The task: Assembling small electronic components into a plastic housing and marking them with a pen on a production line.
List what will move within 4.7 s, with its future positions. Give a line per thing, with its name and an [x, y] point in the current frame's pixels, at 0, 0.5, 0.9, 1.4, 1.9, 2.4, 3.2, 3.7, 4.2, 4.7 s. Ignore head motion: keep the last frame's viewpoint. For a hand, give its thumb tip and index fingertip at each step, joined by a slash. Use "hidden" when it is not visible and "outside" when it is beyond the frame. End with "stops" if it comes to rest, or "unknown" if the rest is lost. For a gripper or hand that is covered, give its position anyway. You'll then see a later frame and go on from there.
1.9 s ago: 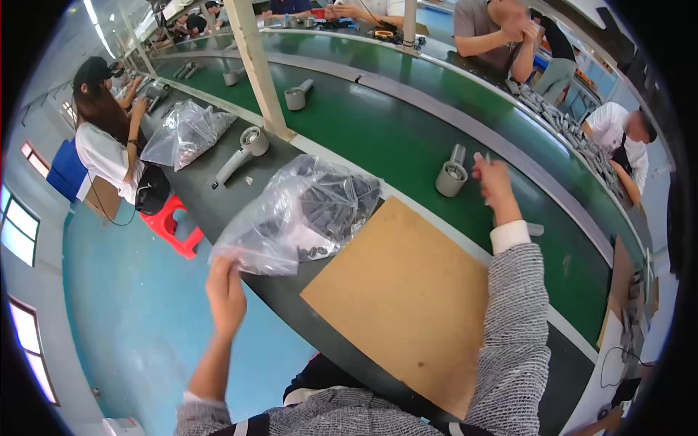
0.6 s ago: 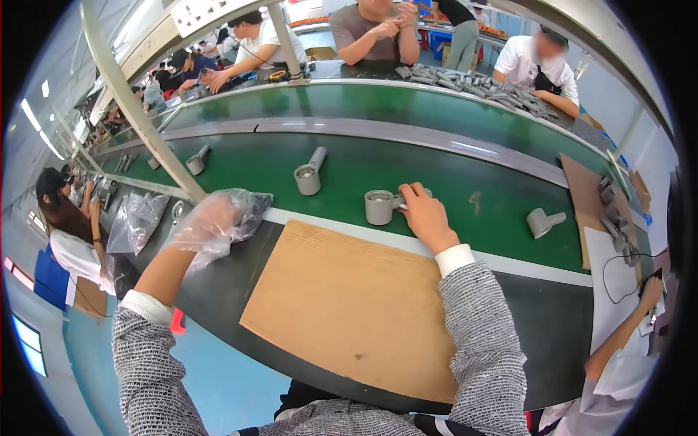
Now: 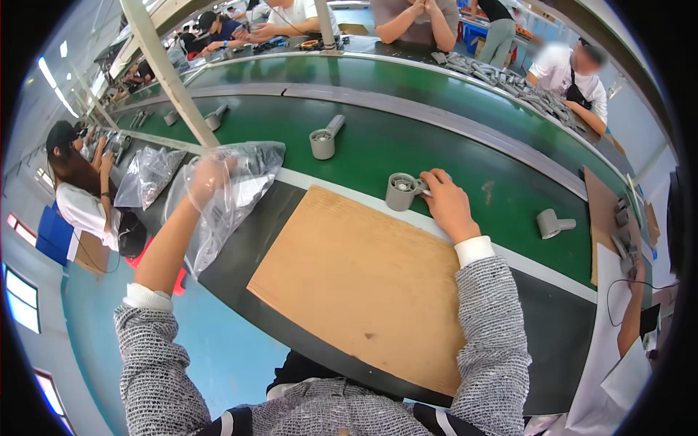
bunch of small black buttons: hidden [181, 272] [353, 293] [358, 284] [372, 291] stops
slim white pen tool: hidden hidden hidden hidden [421, 258] [381, 258] [440, 217] [407, 229] [410, 234] [400, 236]
gray handheld fan housing: [410, 190] [416, 189] [441, 187] [413, 176] [413, 176] [413, 176] [388, 196] [382, 216] stops
gray handheld fan housing: [553, 225] [553, 225] [553, 225] [503, 200] [477, 186] stops
small black button: hidden hidden hidden hidden [367, 243] [383, 230] [411, 208] [382, 220] [381, 225] [382, 232]
left hand: [232, 169]/[227, 168] [171, 256]/[179, 257] [364, 298]/[363, 289] [350, 323]/[381, 285] [356, 266]/[368, 262] [396, 149]/[394, 162] [383, 183]/[394, 197] [374, 211]/[386, 216] [377, 219]/[391, 217] [374, 231]/[390, 221]
right hand: [427, 196]/[424, 179] [436, 195]/[433, 180] [461, 189]/[454, 175] [515, 204]/[525, 198] [421, 261]/[417, 252] [383, 263]/[379, 255] [422, 211]/[419, 205] [393, 224]/[390, 216] [396, 231]/[390, 222] [408, 238]/[413, 235]

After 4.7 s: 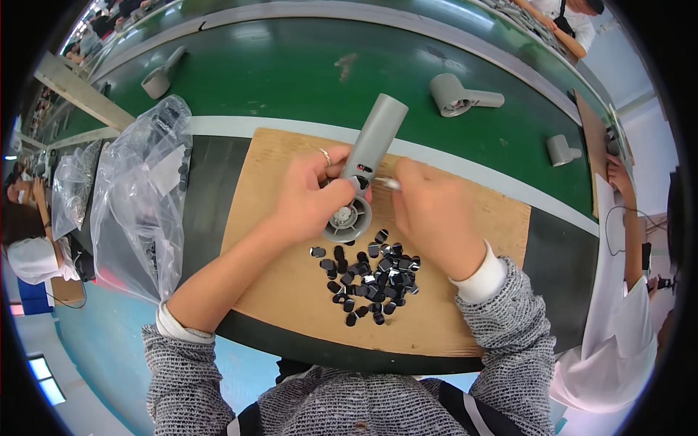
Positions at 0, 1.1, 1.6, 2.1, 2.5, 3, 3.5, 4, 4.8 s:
slim white pen tool: [387, 183] [392, 173] [442, 127] [394, 213] [340, 252] [436, 163] [413, 184] [414, 182] [400, 185]
gray handheld fan housing: [362, 174] [359, 171] [337, 88] [156, 70] stops
gray handheld fan housing: [460, 97] [460, 97] [460, 97] [460, 97] [365, 66] [367, 160] [366, 164] [367, 169] [341, 180]
small black button: hidden hidden hidden hidden hidden [386, 159] [372, 169] [369, 177] hidden
left hand: [349, 184]/[368, 162] [341, 184]/[363, 162] [327, 66]/[339, 87] [391, 35]/[370, 35] [338, 45]/[348, 75] [348, 140]/[366, 162] [353, 147]/[366, 176] [360, 177]/[375, 169] [373, 189]/[381, 178]
right hand: [399, 184]/[407, 180] [375, 201]/[378, 183] [416, 136]/[421, 139] [387, 219]/[382, 207] [369, 245]/[361, 230] [403, 170]/[400, 159] [393, 177]/[386, 166] [404, 185]/[406, 180] [406, 201]/[412, 194]

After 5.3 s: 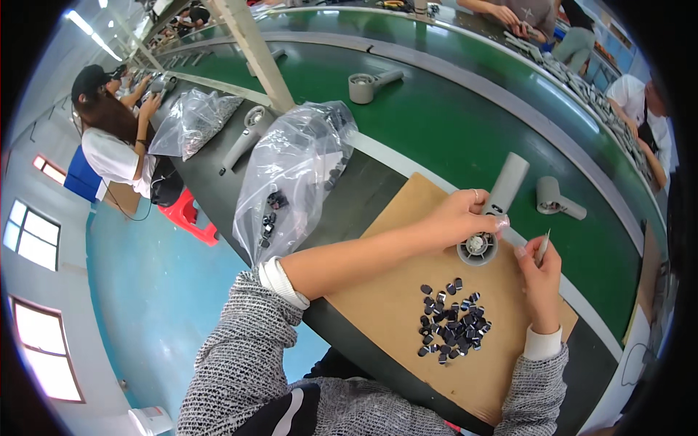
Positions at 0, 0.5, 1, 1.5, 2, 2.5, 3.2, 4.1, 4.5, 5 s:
slim white pen tool: [542, 249] [538, 248] [527, 253] [498, 279] [524, 278] [528, 259] [518, 274] [495, 262] [491, 263] [484, 270]
gray handheld fan housing: [491, 216] [498, 174] [338, 63] stops
gray handheld fan housing: [556, 198] [556, 198] [556, 198] [526, 171] [503, 230] [508, 244] [509, 254] [503, 255] [502, 256] [500, 261]
small black button: hidden hidden hidden [467, 296] [485, 274] [501, 253] [494, 254] [486, 257] [487, 258] [484, 264]
left hand: [504, 222]/[500, 221] [519, 175]/[508, 180] [510, 113]/[488, 100] [513, 134]/[509, 160] [485, 195]/[495, 224] [491, 213]/[493, 238] [492, 233]/[504, 242] [478, 255]/[497, 247] [479, 256]/[496, 250] [479, 259]/[497, 255]
right hand: [520, 249]/[528, 254] [517, 251]/[523, 257] [503, 261]/[514, 264] [485, 282]/[484, 276] [493, 283]/[494, 273] [507, 260]/[508, 253] [504, 266]/[506, 258] [502, 273]/[510, 271] [502, 280]/[506, 275] [493, 289]/[497, 283]

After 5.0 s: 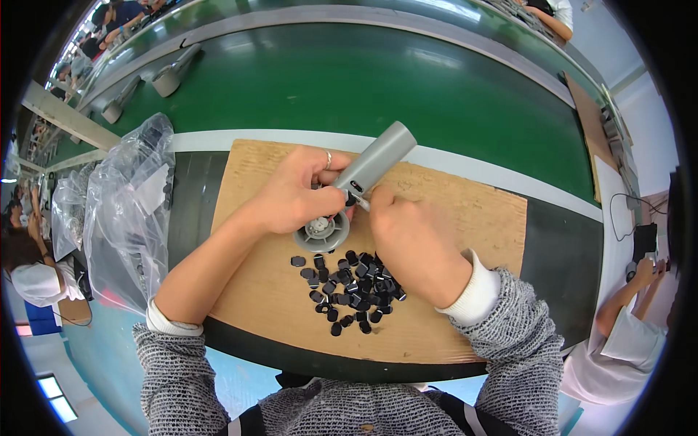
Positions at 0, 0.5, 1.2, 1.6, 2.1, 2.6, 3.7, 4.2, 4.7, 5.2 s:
slim white pen tool: [362, 203] [388, 148] [283, 230] [217, 287] [266, 291] [515, 233] hidden hidden hidden [523, 207]
gray handheld fan housing: [351, 191] [359, 163] [399, 69] [295, 68] [103, 131] stops
gray handheld fan housing: [103, 193] [103, 193] [103, 193] [103, 193] [103, 193] [103, 192] [46, 240] [48, 228] [61, 213] [67, 205]
left hand: [338, 198]/[366, 179] [338, 130]/[365, 131] unknown
right hand: [386, 219]/[387, 210] [352, 161]/[352, 152] [409, 50]/[418, 56] [221, 287]/[195, 255] [253, 279]/[235, 250] [512, 212]/[511, 196] [511, 195]/[509, 187] [504, 195]/[503, 185] [507, 208]/[508, 195] [509, 206]/[509, 197]

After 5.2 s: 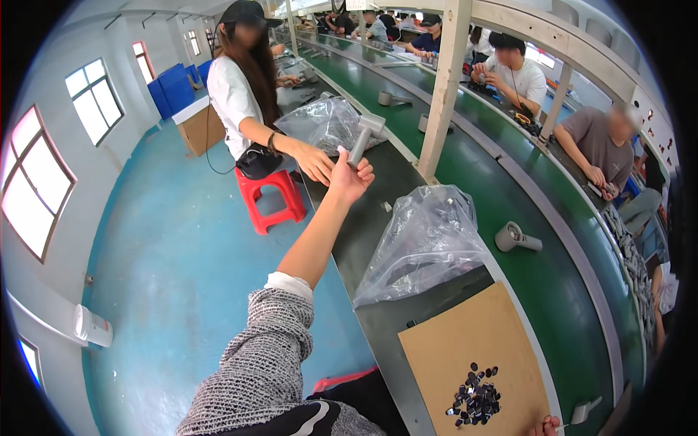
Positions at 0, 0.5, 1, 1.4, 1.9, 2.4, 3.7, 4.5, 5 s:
slim white pen tool: [554, 428] [541, 431] [539, 432] [539, 431] [536, 435] outside [548, 324] [533, 349] [532, 368]
gray handheld fan housing: [364, 137] [398, 177] [389, 177] [386, 178] [400, 152] [391, 131] [537, 305] [525, 337] [526, 351]
left hand: [341, 148]/[365, 151] [392, 199]/[388, 193] [389, 203]/[388, 198] [389, 201]/[389, 200] [389, 148]/[394, 162] [387, 134]/[392, 144] [485, 348]/[502, 310] [495, 335]/[506, 323] [519, 330]/[526, 323]
right hand: [550, 424]/[553, 420] [549, 420]/[550, 419] [548, 420]/[549, 418] [547, 419]/[548, 416] [545, 426]/[549, 423] [540, 434]/[545, 431] [537, 323]/[524, 292] [528, 337]/[515, 327] [513, 357]/[515, 339]

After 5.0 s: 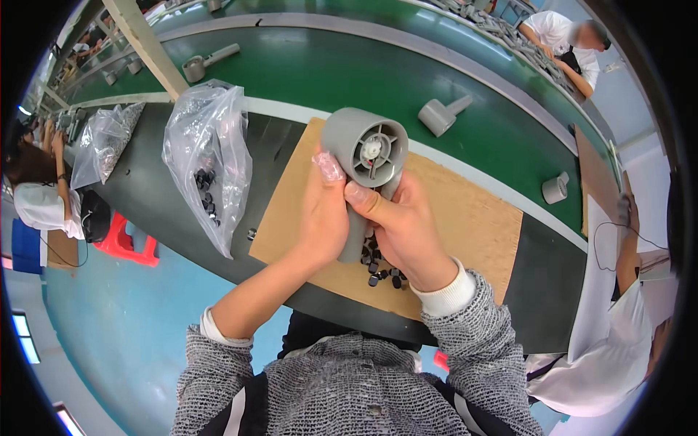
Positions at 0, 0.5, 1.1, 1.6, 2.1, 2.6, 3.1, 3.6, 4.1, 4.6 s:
slim white pen tool: [401, 179] [423, 198] hidden hidden [469, 160] [496, 173] [435, 253] [446, 249] [475, 230] [469, 252]
gray handheld fan housing: [362, 169] [383, 168] [366, 177] [392, 139] [458, 99] [437, 97] stops
gray handheld fan housing: [442, 114] [442, 114] [442, 114] [442, 114] [442, 114] [400, 49] [393, 127] [390, 139] [406, 149] [399, 151]
left hand: [324, 154]/[350, 137] [368, 218]/[358, 187] [388, 176]/[363, 157] [399, 140]/[381, 137] [363, 105]/[346, 72] [328, 58]/[352, 67] [352, 107]/[376, 132] [364, 128]/[377, 135] [368, 135]/[378, 137] [371, 139]/[381, 140]
right hand: [348, 189]/[344, 166] [402, 194]/[394, 174] [369, 229]/[397, 176] [388, 189]/[405, 150] [465, 103]/[454, 116] [485, 173]/[480, 177] [435, 253]/[428, 241] [446, 253]/[442, 237] [459, 238]/[453, 233] [459, 257]/[457, 244]

